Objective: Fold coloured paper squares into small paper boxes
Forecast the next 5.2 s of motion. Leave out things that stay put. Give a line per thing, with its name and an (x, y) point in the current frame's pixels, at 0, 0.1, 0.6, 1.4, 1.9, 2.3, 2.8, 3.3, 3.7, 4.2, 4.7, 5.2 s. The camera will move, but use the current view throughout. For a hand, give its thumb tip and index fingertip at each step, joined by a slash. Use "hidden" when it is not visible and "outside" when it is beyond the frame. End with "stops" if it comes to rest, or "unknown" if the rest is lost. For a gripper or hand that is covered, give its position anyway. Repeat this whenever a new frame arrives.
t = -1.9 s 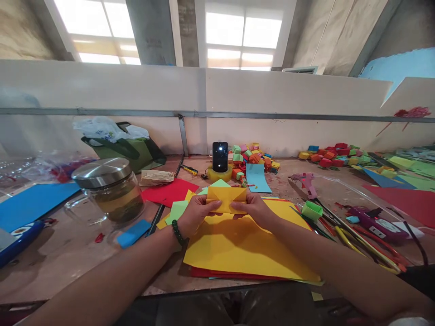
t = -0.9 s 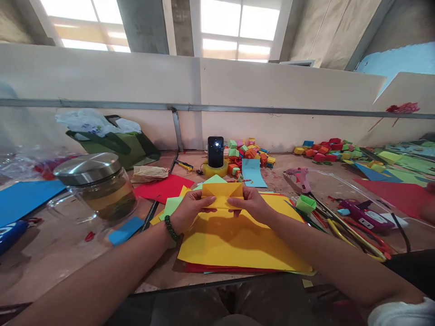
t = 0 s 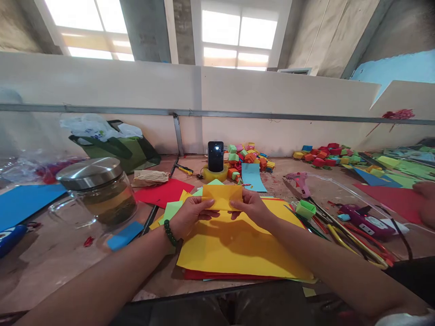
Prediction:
left hand: (220, 201)/(217, 204) (219, 201)/(217, 204) (219, 201)/(217, 203) (219, 201)/(219, 201) (218, 200)/(218, 203) (220, 201)/(219, 201) (219, 202)/(219, 201) (219, 201)/(219, 200) (218, 202)/(219, 200) (216, 199)/(218, 202) (219, 199)/(218, 203) (214, 192)/(219, 203)

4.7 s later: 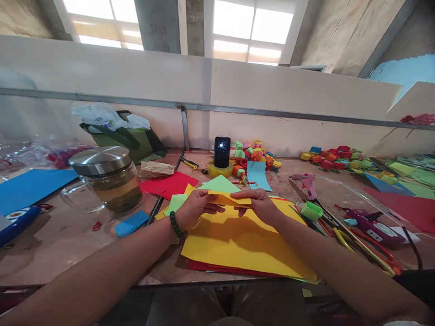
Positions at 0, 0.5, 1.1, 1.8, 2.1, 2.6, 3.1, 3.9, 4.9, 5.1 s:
small yellow folded paper square: (226, 199) (227, 197) (227, 195) (228, 198) (228, 199) (228, 209) (226, 216) (225, 211) (223, 213) (222, 214)
left hand: (224, 194)/(223, 198) (220, 187)/(224, 198) (226, 195)/(220, 199) (229, 198)/(225, 199) (227, 199)/(225, 194) (235, 210)/(228, 209) (239, 222)/(234, 223) (240, 214)/(236, 215) (241, 216)/(233, 217) (240, 219)/(231, 222)
right hand: (238, 204)/(232, 196) (240, 202)/(233, 200) (247, 190)/(234, 184) (229, 214)/(232, 209) (229, 214)/(233, 209) (231, 220)/(236, 214) (233, 208)/(236, 196) (235, 202)/(237, 193) (234, 206)/(235, 193) (232, 208)/(233, 194)

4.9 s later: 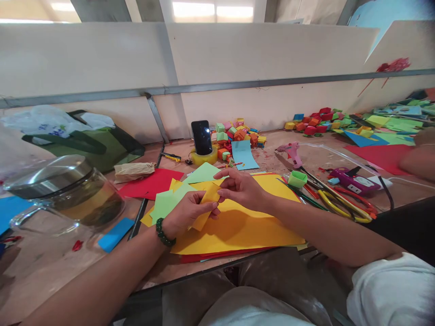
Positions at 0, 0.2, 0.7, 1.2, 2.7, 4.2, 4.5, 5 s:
small yellow folded paper square: (207, 204) (207, 205) (219, 200) (223, 202) (224, 200) (211, 191) (213, 194) (224, 193)
left hand: (224, 204)/(219, 206) (225, 207)/(218, 210) (220, 215)/(224, 209) (222, 215)/(225, 212) (221, 217)/(226, 214) (213, 193)/(206, 201) (216, 197)/(212, 203) (199, 180)/(200, 187)
right hand: (216, 194)/(216, 181) (215, 197)/(215, 182) (225, 196)/(222, 184) (229, 198)/(225, 186) (224, 195)/(225, 177) (215, 194)/(225, 192) (211, 200)/(222, 200) (218, 187)/(228, 189)

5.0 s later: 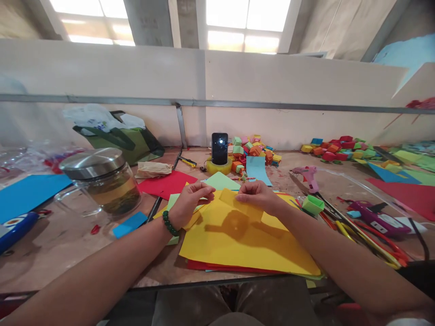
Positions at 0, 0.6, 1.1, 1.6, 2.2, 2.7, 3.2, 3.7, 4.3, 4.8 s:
small yellow folded paper square: (238, 204) (234, 206) (231, 206) (235, 212) (237, 210) (235, 212) (233, 208) (228, 208) (232, 213) (234, 212)
left hand: (217, 187)/(215, 194) (225, 198)/(224, 206) (230, 200)/(223, 211) (238, 231)/(243, 219) (241, 245)/(244, 240) (238, 246)/(245, 235) (238, 242)/(240, 238) (218, 218)/(225, 194) (232, 220)/(229, 210) (224, 217)/(229, 203)
right hand: (234, 197)/(242, 201) (229, 198)/(237, 202) (226, 198)/(233, 203) (230, 202)/(238, 204) (237, 202)/(235, 193) (232, 199)/(233, 193) (232, 193)/(226, 193) (237, 205)/(221, 195) (247, 209)/(241, 212) (250, 211)/(240, 211)

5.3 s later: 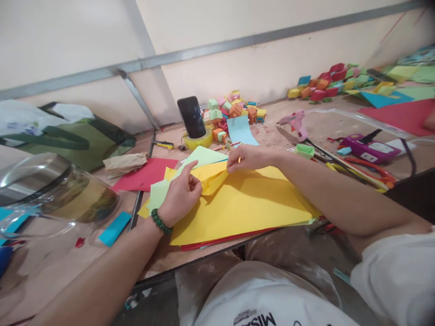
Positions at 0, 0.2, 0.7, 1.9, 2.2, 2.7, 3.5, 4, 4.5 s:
small yellow folded paper square: (214, 179) (214, 180) (216, 178) (217, 176) (217, 175) (216, 176) (209, 180) (206, 177) (214, 169)
left hand: (200, 184)/(198, 162) (198, 186)/(197, 165) (208, 197)/(219, 193) (209, 202)/(212, 206) (208, 201)/(212, 205) (206, 205)/(211, 211) (203, 186)/(200, 179) (207, 179)/(205, 173) (205, 175)/(201, 180)
right hand: (229, 171)/(229, 173) (226, 172)/(232, 174) (221, 174)/(235, 170) (225, 174)/(223, 159) (226, 178)/(220, 158) (225, 177)/(224, 153) (213, 171)/(206, 155) (209, 186)/(198, 153) (224, 150)/(220, 146)

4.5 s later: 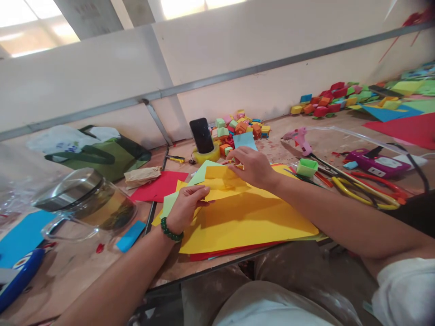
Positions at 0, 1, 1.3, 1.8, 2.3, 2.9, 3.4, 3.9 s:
small yellow folded paper square: (222, 182) (220, 188) (222, 190) (226, 187) (225, 186) (228, 188) (219, 189) (220, 193)
left hand: (214, 188)/(210, 193) (202, 185)/(201, 177) (219, 201)/(224, 199) (221, 212)/(220, 211) (219, 211)/(218, 215) (218, 211)/(217, 215) (211, 196)/(214, 204) (208, 205)/(215, 200)
right hand: (230, 165)/(227, 161) (231, 186)/(232, 191) (232, 191)/(227, 189) (245, 188)/(241, 175) (235, 191)/(234, 167) (236, 180)/(236, 176) (235, 182)/(224, 186) (245, 192)/(229, 193)

